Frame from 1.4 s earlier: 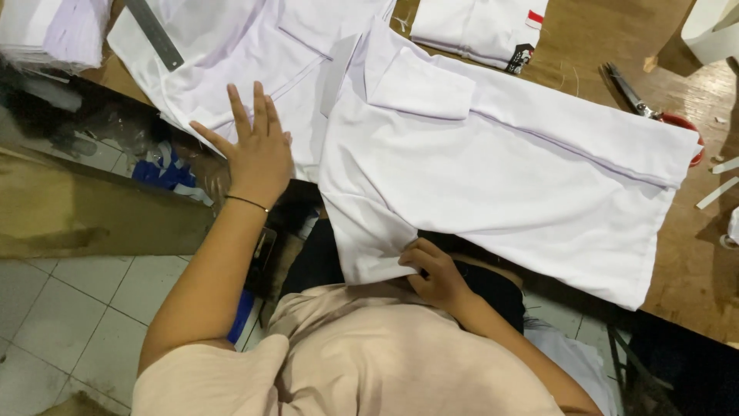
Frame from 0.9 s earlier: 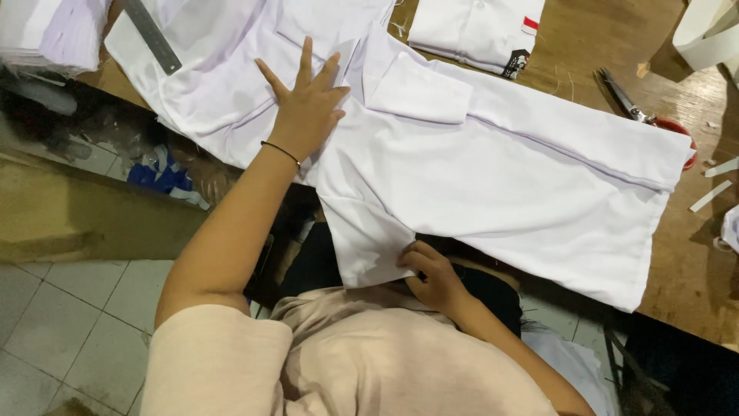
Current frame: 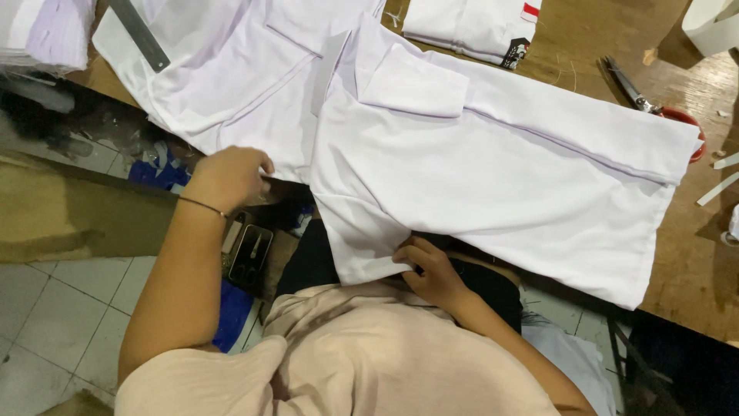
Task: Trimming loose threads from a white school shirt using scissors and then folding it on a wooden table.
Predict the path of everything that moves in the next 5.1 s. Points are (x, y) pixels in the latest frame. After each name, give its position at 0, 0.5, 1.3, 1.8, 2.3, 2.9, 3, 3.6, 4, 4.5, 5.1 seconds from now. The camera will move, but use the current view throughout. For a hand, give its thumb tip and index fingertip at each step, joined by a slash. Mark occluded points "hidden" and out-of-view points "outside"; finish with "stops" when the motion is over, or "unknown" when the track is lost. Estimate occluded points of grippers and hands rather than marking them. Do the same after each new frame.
white school shirt: (491, 171) (493, 176) (491, 177) (491, 171) (495, 161) (506, 141) (509, 140) (507, 136) (509, 138) (513, 136) (517, 139)
left hand: (263, 183)/(269, 165) (344, 177)/(340, 166) (282, 162)/(273, 170) (345, 231)/(348, 205) (331, 177)/(333, 168) (337, 110)/(348, 90) (342, 95)/(356, 73) (349, 70)/(370, 37) (370, 64)/(361, 45) (358, 95)/(351, 92) (363, 98)/(353, 90)
right hand: (410, 271)/(394, 260) (409, 274)/(394, 263) (408, 270)/(392, 264) (420, 264)/(409, 252) (563, 301)/(565, 260) (684, 225)/(690, 224) (685, 208)/(684, 211) (658, 175)/(670, 210) (648, 181)/(661, 213) (668, 191)/(673, 206) (657, 192)/(666, 207)

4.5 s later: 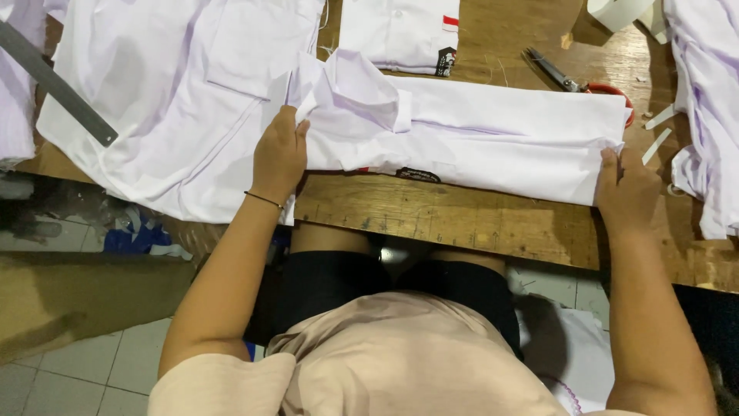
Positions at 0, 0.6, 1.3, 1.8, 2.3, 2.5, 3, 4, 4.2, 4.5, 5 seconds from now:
left hand: (302, 125)/(295, 123) (309, 126)/(297, 120) (301, 133)/(290, 131) (431, 156)/(442, 132) (411, 161)/(429, 127) (453, 160)/(459, 124) (465, 164)/(458, 124) (466, 163)/(459, 124) stops
right hand: (609, 153)/(617, 166) (600, 156)/(612, 168) (599, 169)/(614, 192) (489, 168)/(498, 143) (504, 172)/(537, 141) (486, 155)/(498, 154) (488, 143)/(496, 142) (506, 69)/(496, 76) (558, 39)/(551, 43) (524, 78)/(507, 88) (600, 115)/(603, 113)

